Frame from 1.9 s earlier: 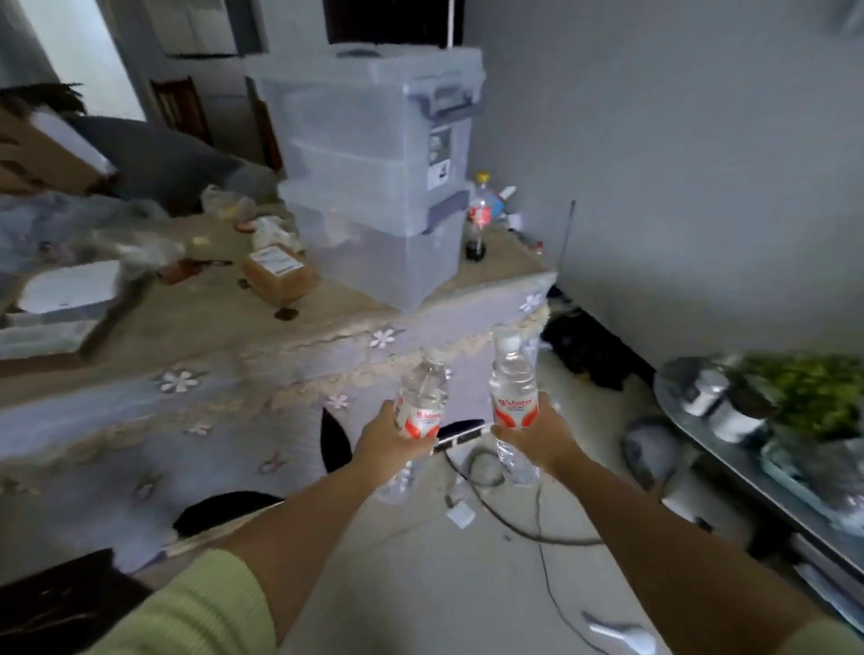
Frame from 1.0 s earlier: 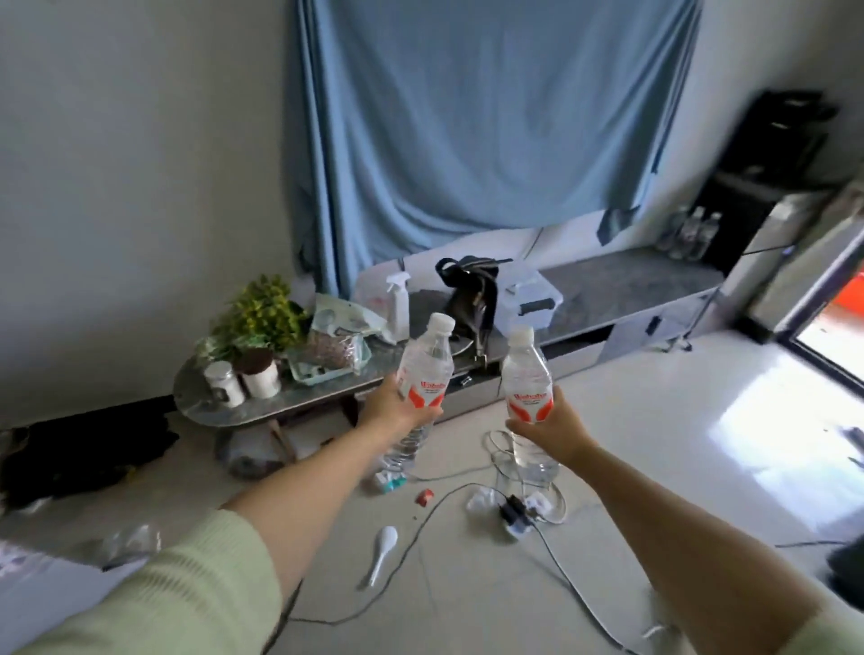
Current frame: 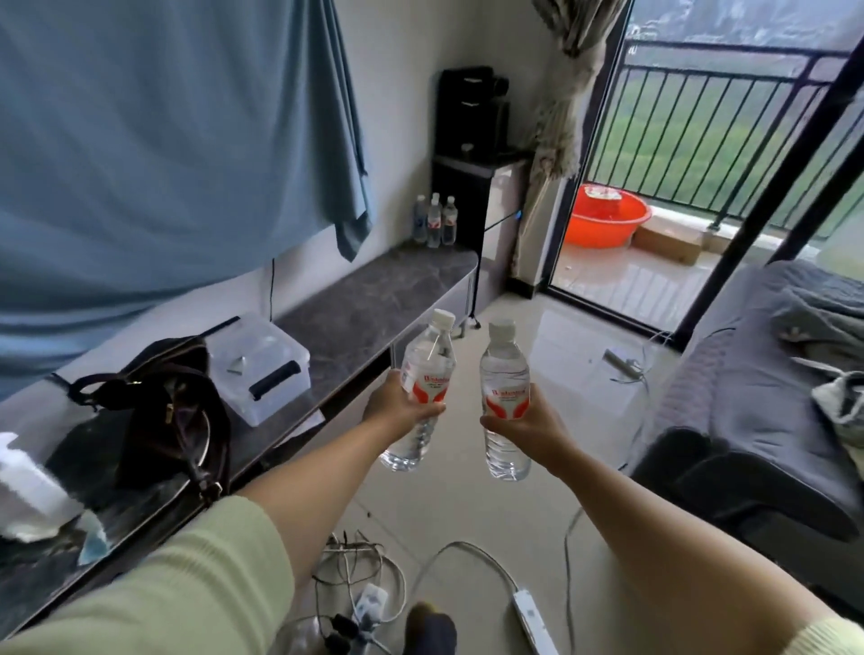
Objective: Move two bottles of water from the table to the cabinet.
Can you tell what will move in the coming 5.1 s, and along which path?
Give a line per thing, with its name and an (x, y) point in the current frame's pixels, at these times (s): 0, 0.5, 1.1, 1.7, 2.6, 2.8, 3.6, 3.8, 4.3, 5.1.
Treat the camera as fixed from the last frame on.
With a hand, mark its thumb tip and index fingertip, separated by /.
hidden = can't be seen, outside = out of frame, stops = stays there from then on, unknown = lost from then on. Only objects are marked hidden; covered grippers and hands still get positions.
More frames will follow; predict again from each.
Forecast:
clear water bottle with red label: (420, 392) (458, 283) (489, 217) (439, 200) (422, 221) stops
clear water bottle with red label: (506, 401) (542, 295) (548, 219) (484, 201) (451, 230) (451, 233) (449, 214) stops
left hand: (449, 404)/(422, 380) (478, 294)/(463, 283) (502, 225)/(496, 215) (451, 200)/(437, 201) (430, 226)/(420, 221) (431, 226)/(419, 223) (424, 181)/(411, 179) (420, 150)/(411, 145) (401, 111)/(392, 106) (386, 134)/(371, 134)
right hand: (482, 421)/(504, 392) (521, 305)/(539, 295) (535, 226)/(546, 219) (477, 206)/(482, 201) (441, 231)/(451, 225) (441, 232)/(453, 228) (444, 184)/(455, 179) (443, 152)/(448, 151) (434, 108)/(434, 112) (399, 125)/(392, 128)

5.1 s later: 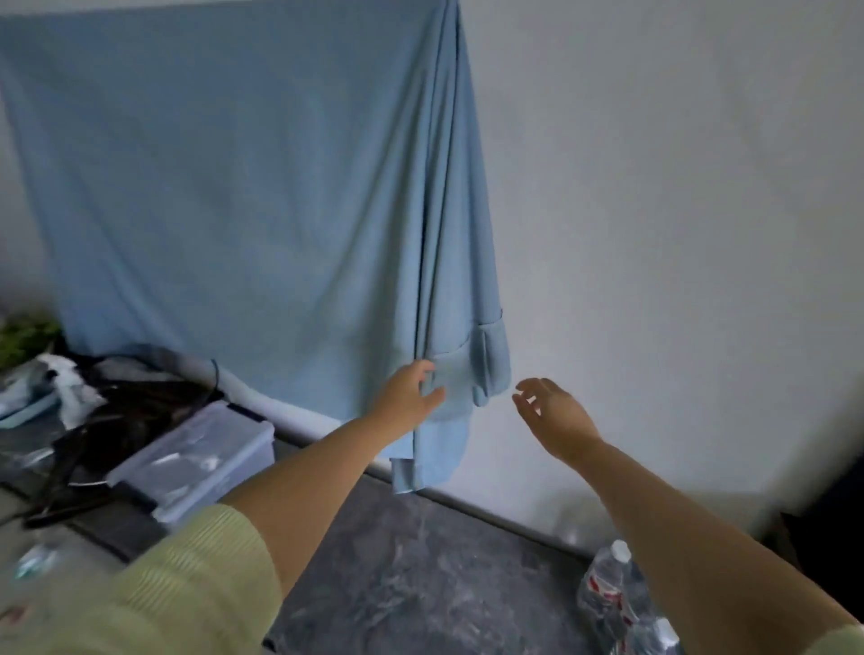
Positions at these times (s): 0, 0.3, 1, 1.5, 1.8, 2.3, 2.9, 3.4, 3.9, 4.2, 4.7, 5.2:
left hand: (443, 390)/(432, 370) (235, 443)/(225, 418) outside outside outside unknown
right hand: (517, 395)/(517, 388) (349, 421)/(351, 419) outside outside outside outside unknown

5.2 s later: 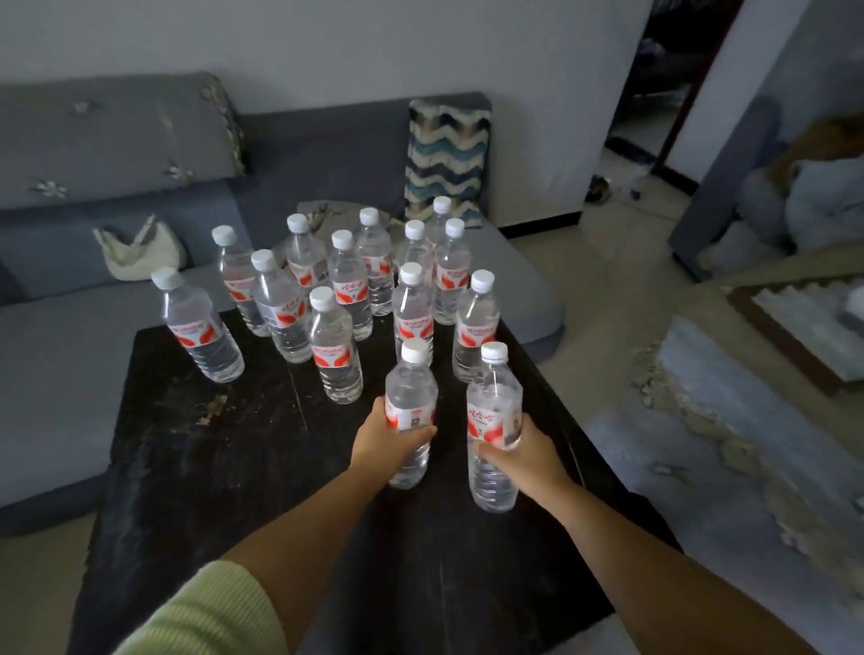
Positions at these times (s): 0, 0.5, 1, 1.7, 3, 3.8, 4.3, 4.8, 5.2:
clear water bottle with red label: (409, 413) (587, 499) outside hidden hidden hidden hidden hidden hidden
clear water bottle with red label: (494, 427) (754, 645) hidden hidden hidden hidden hidden hidden hidden
left hand: (433, 429)/(403, 403) (611, 541)/(585, 479) outside unknown
right hand: (471, 445)/(494, 419) (687, 628)/(722, 621) unknown

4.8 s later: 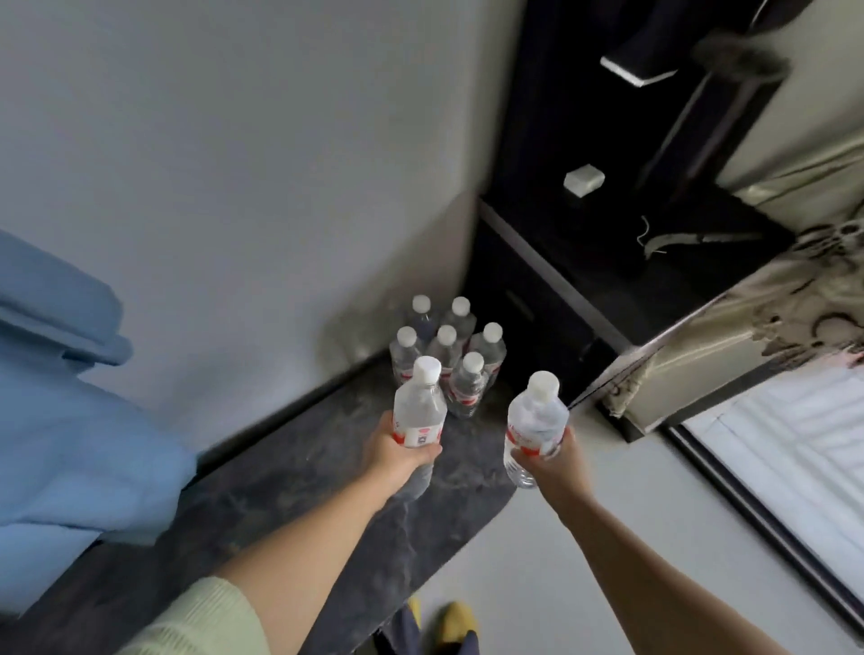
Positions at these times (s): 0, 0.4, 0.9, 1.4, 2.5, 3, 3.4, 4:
clear water bottle with red label: (417, 425) (431, 389) (427, 396) (434, 393) (434, 393) hidden hidden hidden
clear water bottle with red label: (535, 431) (515, 386) (512, 388) (508, 383) (508, 383) hidden hidden hidden
left hand: (441, 446)/(414, 421) (446, 408)/(426, 387) (446, 412)/(419, 387) (448, 367)/(407, 329) (263, 183)/(216, 165) outside unknown
right hand: (510, 449)/(532, 424) (489, 396)/(512, 383) (483, 398)/(507, 383) (491, 355)/(530, 325) (359, 169)/(348, 98) outside unknown

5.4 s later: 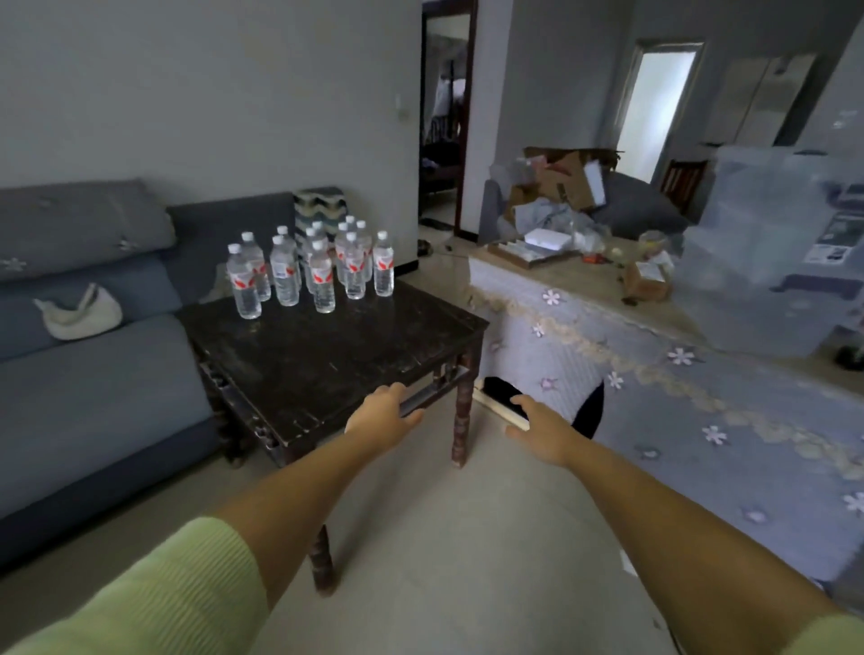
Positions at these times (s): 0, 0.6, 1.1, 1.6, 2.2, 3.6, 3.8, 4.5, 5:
clear water bottle with red label: (354, 266) (354, 266) (354, 266) (354, 266) (350, 268) (464, 283) (520, 297) (802, 495) outside
clear water bottle with red label: (383, 265) (383, 265) (383, 265) (383, 265) (380, 268) (511, 287) (566, 310) outside outside
left hand: (421, 412)/(404, 397) (413, 316)/(397, 313) (375, 295)/(360, 295) (366, 278)/(354, 278) (365, 275)/(341, 268) (472, 290)/(464, 283) (523, 309)/(521, 302) (795, 516)/(808, 499) outside
right hand: (502, 429)/(509, 398) (461, 317)/(463, 304) (415, 296)/(415, 287) (394, 282)/(398, 276) (375, 285)/(376, 275) (497, 302)/(512, 297) (548, 322)/(571, 320) (824, 586)/outside outside

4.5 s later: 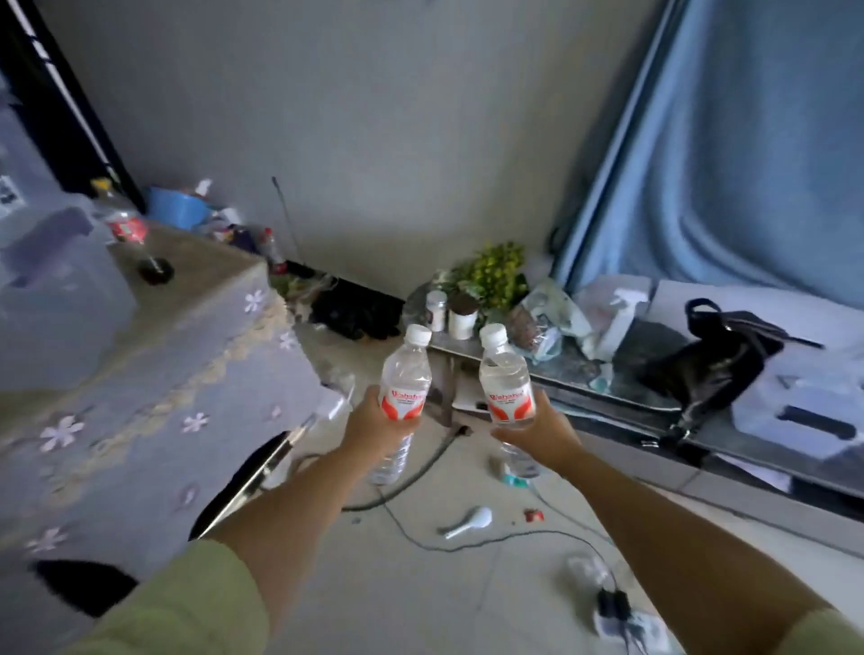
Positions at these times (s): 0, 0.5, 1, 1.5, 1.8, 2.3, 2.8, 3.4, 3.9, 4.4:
clear water bottle with red label: (401, 404) (642, 379) outside outside outside outside outside outside outside outside
clear water bottle with red label: (509, 401) (763, 435) outside outside outside outside outside outside outside outside
left hand: (423, 420)/(395, 398) (657, 409)/(636, 374) outside outside outside outside outside outside outside outside
right hand: (487, 430)/(512, 396) (710, 458)/(752, 442) outside outside outside outside outside outside outside outside

